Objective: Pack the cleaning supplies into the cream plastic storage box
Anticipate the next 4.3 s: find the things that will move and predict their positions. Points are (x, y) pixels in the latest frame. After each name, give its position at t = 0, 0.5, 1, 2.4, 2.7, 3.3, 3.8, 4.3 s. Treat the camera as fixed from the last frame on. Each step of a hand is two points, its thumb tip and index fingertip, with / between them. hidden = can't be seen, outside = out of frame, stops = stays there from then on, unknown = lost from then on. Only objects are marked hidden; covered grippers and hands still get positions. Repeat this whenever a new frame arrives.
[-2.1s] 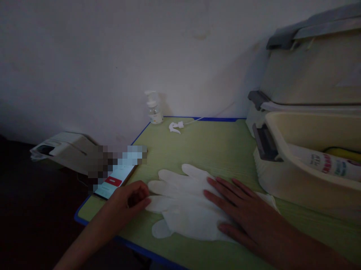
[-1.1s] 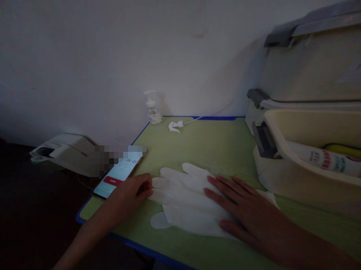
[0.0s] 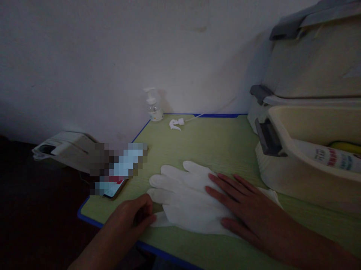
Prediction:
pair of white rubber gloves: (201, 202) (201, 202) (201, 202) (201, 203) (201, 203) (206, 209) (207, 203) (206, 203)
left hand: (152, 215)/(145, 221) (160, 206)/(161, 214) (159, 201)/(160, 203) (155, 210)/(149, 213) (155, 213)/(149, 217) (209, 189)/(212, 173) (205, 218)/(209, 174) (206, 229)/(209, 174)
right hand: (221, 218)/(206, 189) (220, 217)/(206, 189) (221, 218)/(206, 189) (222, 223)/(206, 189) (223, 226)/(206, 191) (224, 227)/(205, 189) (225, 231)/(208, 191) (230, 231)/(213, 190)

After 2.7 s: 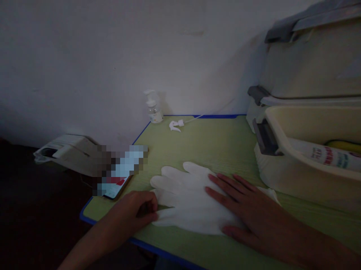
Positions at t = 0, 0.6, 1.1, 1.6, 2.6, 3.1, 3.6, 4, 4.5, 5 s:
pair of white rubber gloves: (201, 202) (206, 209) (207, 203) (207, 203) (216, 204) (216, 205) stops
left hand: (156, 213)/(150, 218) (209, 189)/(211, 173) (205, 218)/(209, 175) (206, 229)/(208, 174) unknown
right hand: (223, 225)/(206, 191) (224, 227)/(205, 189) (225, 230)/(208, 191) (230, 230)/(212, 190) (265, 226)/(246, 191) (263, 248)/(247, 202) (264, 256)/(244, 204) (281, 235)/(256, 206) (285, 228)/(257, 215) (276, 215)/(256, 205)

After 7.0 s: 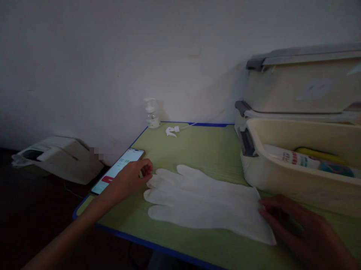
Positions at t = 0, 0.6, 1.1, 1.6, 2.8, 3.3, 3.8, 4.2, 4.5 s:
left hand: (150, 175)/(149, 174) (150, 178)/(148, 181) (150, 181)/(151, 186) (150, 183)/(146, 181) (150, 179)/(151, 182) (150, 181)/(152, 178) (149, 179)/(152, 180) (150, 178)/(150, 181) (149, 176)/(148, 181)
right hand: (261, 210)/(259, 209) (261, 209)/(258, 208) (259, 209)/(252, 206) (265, 211)/(263, 213) (260, 206)/(257, 211) (264, 206)/(260, 204) (262, 207)/(257, 205) (268, 206)/(259, 208) (274, 204)/(265, 210)

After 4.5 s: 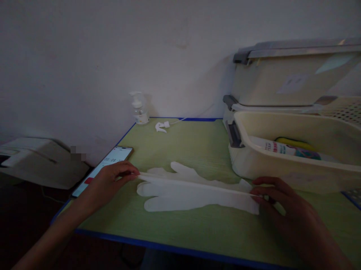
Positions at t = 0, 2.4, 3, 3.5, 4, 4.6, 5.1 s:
pair of white rubber gloves: (194, 191) (197, 194) (206, 200) (192, 191) stops
left hand: (138, 173)/(138, 178) (144, 194)/(151, 187) (208, 246)/(207, 190) (170, 173)/(176, 166) (161, 173)/(159, 173) (158, 170)/(156, 172) (156, 169)/(153, 169)

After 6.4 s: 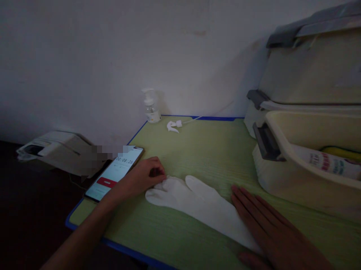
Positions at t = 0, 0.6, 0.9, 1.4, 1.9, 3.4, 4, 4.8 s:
pair of white rubber gloves: (206, 206) (206, 205) (205, 204) (206, 204) (206, 204) (205, 204) (204, 205) (219, 212)
left hand: (165, 175)/(162, 179) (160, 173)/(159, 176) (159, 173)/(161, 176) (164, 176)/(165, 179) (164, 177)/(163, 179) (162, 175)/(159, 175) (160, 181)/(156, 181) (211, 217)/(217, 185)

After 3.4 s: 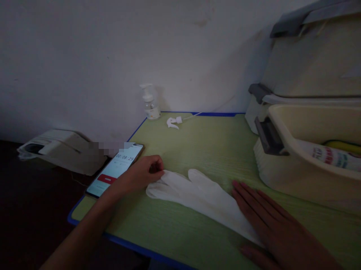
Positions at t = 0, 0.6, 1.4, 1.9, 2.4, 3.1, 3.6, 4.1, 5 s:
pair of white rubber gloves: (206, 200) (206, 200) (221, 206) (221, 211) (213, 204) (219, 210) (221, 236) (224, 245) (224, 217)
left hand: (164, 171)/(161, 172) (161, 177)/(157, 178) (213, 211)/(219, 181) (223, 234)/(230, 188) (204, 181)/(210, 173) (204, 179)/(202, 187) (185, 265)/outside (177, 189)/(182, 186) (183, 168)/(179, 167)
right hand: (241, 237)/(238, 195) (241, 238)/(238, 195) (243, 237)/(239, 193) (245, 237)/(240, 192) (246, 236)/(236, 195) (275, 233)/(261, 211) outside/(288, 263) unknown

